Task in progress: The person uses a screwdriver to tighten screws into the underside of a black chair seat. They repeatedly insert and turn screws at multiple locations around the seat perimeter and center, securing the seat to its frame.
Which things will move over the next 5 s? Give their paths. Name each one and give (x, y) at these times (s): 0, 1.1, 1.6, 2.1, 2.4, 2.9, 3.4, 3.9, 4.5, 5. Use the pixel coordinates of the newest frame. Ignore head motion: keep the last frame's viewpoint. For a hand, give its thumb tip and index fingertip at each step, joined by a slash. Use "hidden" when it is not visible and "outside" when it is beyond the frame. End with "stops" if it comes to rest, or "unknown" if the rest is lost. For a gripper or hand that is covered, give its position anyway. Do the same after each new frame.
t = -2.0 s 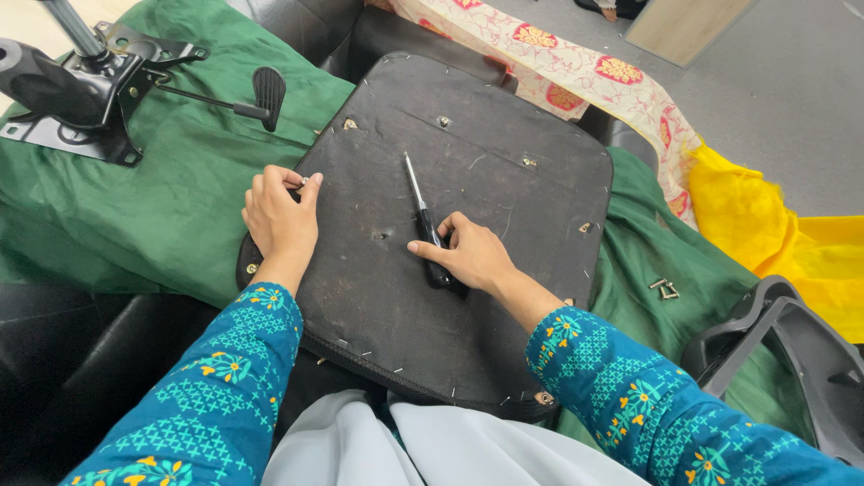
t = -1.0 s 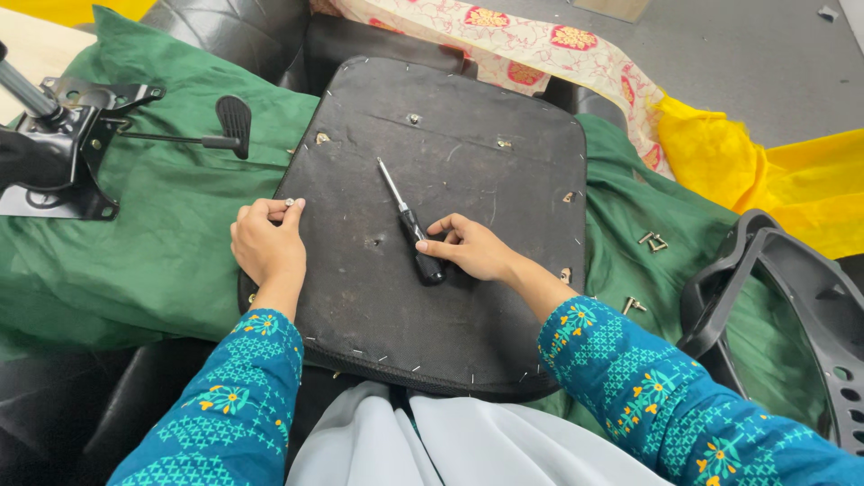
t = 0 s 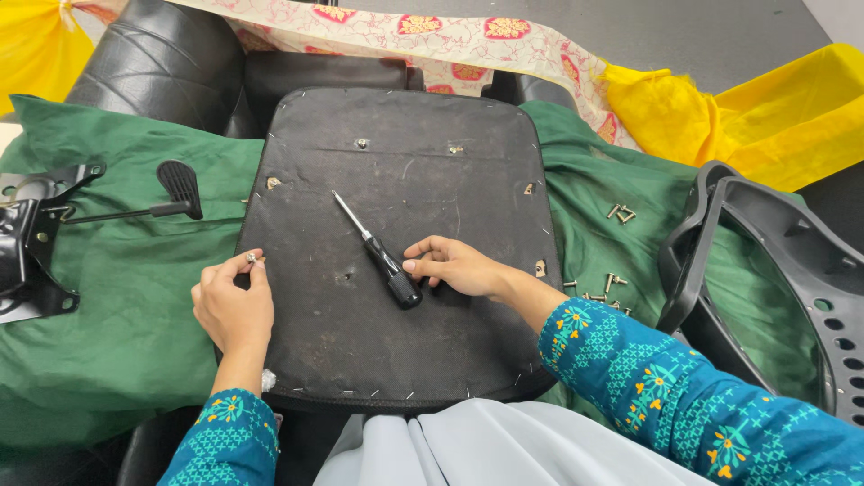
black-handled screwdriver: (378, 251) (378, 251) (378, 251) (378, 251) (378, 251) (378, 251) (385, 245) (443, 232) (513, 242) (503, 254)
silver screw: (251, 257) (248, 258) (247, 256) (251, 255) (251, 256) (243, 254) (263, 258) (393, 266) (469, 223) (473, 242)
left hand: (259, 264)/(258, 256) (259, 264)/(257, 258) (262, 254)/(246, 267) (260, 261)/(256, 256) (262, 257)/(250, 262) (262, 248)/(243, 264) (284, 252)/(270, 260) (409, 259)/(391, 265) (473, 228)/(461, 217) (451, 249)/(416, 211)
right hand: (408, 265)/(407, 256) (409, 270)/(406, 260) (411, 272)/(406, 260) (414, 270)/(408, 260) (413, 271)/(408, 260) (398, 275)/(407, 260) (389, 286)/(416, 255) (459, 255)/(451, 257) (495, 259)/(488, 262) (490, 266)/(484, 271)

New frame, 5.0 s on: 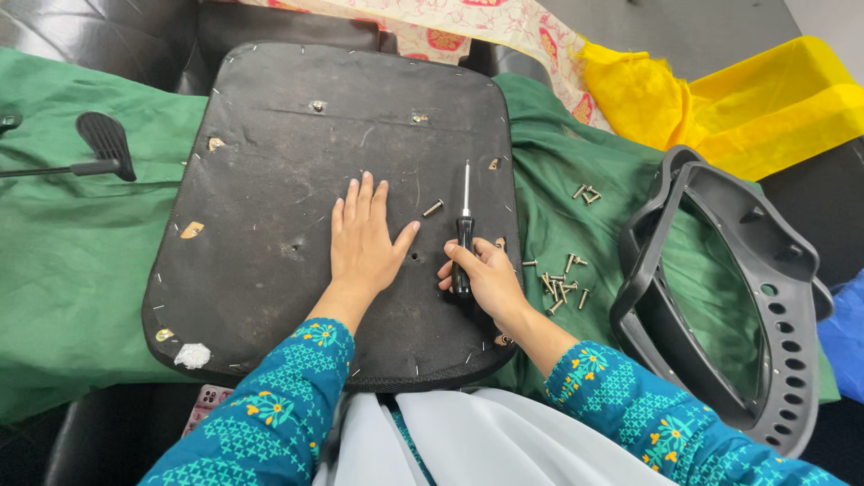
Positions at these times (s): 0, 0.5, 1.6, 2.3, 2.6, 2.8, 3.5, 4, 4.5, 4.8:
black-handled screwdriver: (464, 232) (468, 233) (131, 294) (34, 325) (33, 320) (27, 320) outside (5, 328) stops
silver screw: (163, 335) (163, 335) (136, 349) stops
left hand: (414, 224)/(379, 182) (378, 233)/(325, 181) (153, 343)/(142, 339) (163, 343)/(155, 339) (163, 344)/(156, 339) (164, 344)/(155, 340) (169, 343)/(155, 347) (159, 346)/(155, 331) stops
right hand: (451, 244)/(446, 249) (455, 243)/(452, 254) (133, 305)/(110, 246) (47, 350)/outside (33, 352)/outside (1, 355)/outside outside outside outside outside

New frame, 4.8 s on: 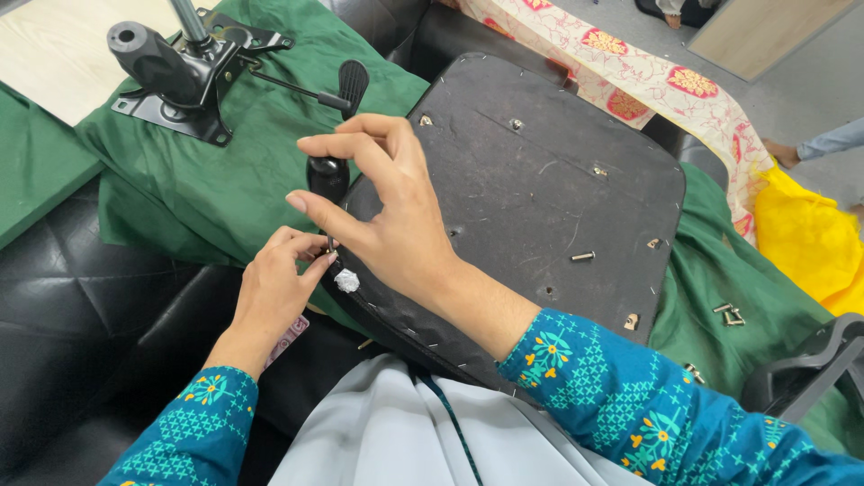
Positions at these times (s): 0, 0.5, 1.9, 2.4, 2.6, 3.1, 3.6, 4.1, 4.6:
right hand: (313, 192)/(316, 150) (307, 200)/(304, 160) (319, 186)/(308, 160) (307, 192)/(297, 168) (320, 194)/(301, 159) (317, 194)/(297, 155) (319, 191)/(298, 150) (324, 179)/(303, 140) (318, 178)/(300, 142)

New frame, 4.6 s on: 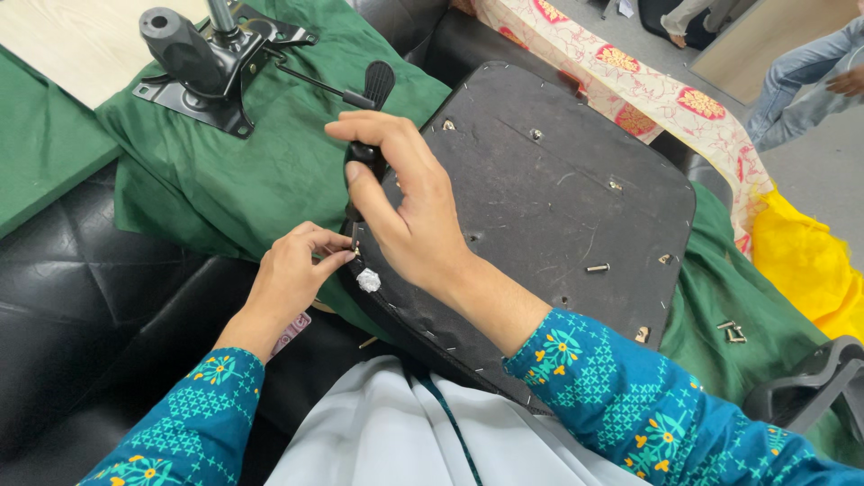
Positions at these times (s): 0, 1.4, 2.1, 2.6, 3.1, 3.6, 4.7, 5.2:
black-handled screwdriver: (362, 170) (363, 177) (366, 179) (371, 173) (393, 181) (375, 157) (411, 173) (386, 185)
left hand: (350, 255)/(350, 246) (357, 255)/(347, 246) (358, 258)/(345, 251) (357, 256)/(348, 249) (355, 258)/(360, 241) (370, 254)/(351, 245) (351, 266)/(349, 251) (353, 256)/(342, 244)
right hand: (354, 168)/(340, 132) (349, 181)/(338, 138) (353, 185)/(338, 135) (358, 177)/(339, 117) (383, 142)/(398, 115) (463, 127)/(446, 144) (423, 156)/(433, 127) (375, 181)/(386, 141)

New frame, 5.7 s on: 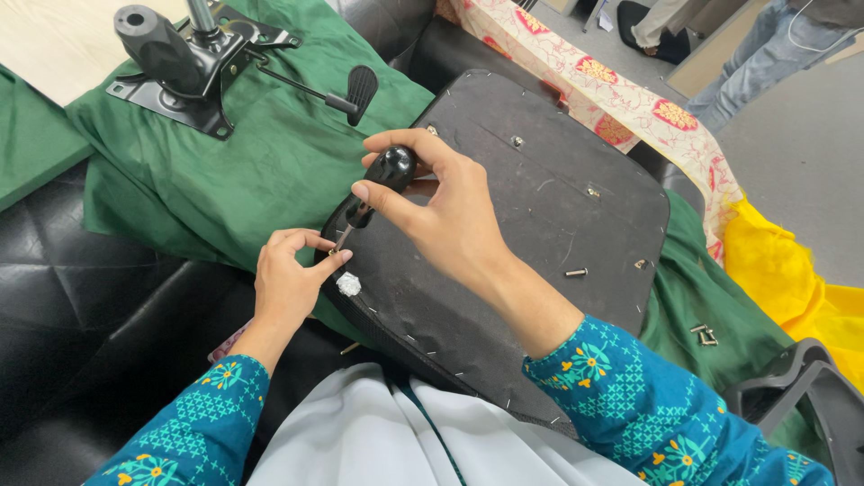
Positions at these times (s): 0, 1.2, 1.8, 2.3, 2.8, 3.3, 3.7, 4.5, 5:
black-handled screwdriver: (375, 186) (367, 179) (355, 184) (354, 192) (343, 188) (352, 180) (350, 191) (359, 182) (354, 187)
right hand: (361, 189)/(369, 146) (336, 180)/(342, 152) (332, 177)/(334, 152) (337, 170)/(340, 146) (326, 163)/(326, 132) (331, 163)/(331, 118) (331, 174)/(325, 139) (360, 167)/(349, 130) (360, 175)/(342, 143)

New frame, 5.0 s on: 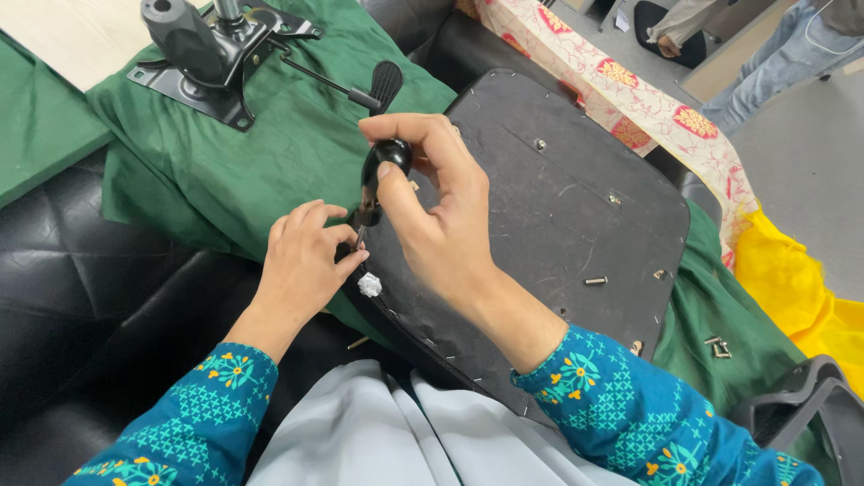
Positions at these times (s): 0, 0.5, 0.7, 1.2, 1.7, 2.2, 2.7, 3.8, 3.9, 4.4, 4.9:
black-handled screwdriver: (378, 181) (378, 180) (374, 183) (378, 178) (390, 174) (404, 174) (395, 171) (389, 168) (392, 171) (388, 166) (402, 163)
left hand: (363, 257)/(350, 249) (367, 259)/(357, 249) (356, 262)/(358, 250) (363, 256)/(347, 249) (359, 257)/(346, 248) (360, 254)/(363, 240) (372, 255)/(351, 246) (369, 256)/(362, 245) (370, 256)/(361, 247) (375, 252)/(353, 242) (361, 252)/(361, 226)
right hand: (383, 168)/(368, 137) (361, 162)/(370, 132) (356, 174)/(367, 142) (354, 180)/(355, 139) (385, 179)/(387, 139) (410, 172)/(403, 132) (393, 175)/(385, 134) (390, 167)/(380, 131) (377, 170)/(380, 141) (371, 166)/(373, 130) (397, 161)/(400, 117)

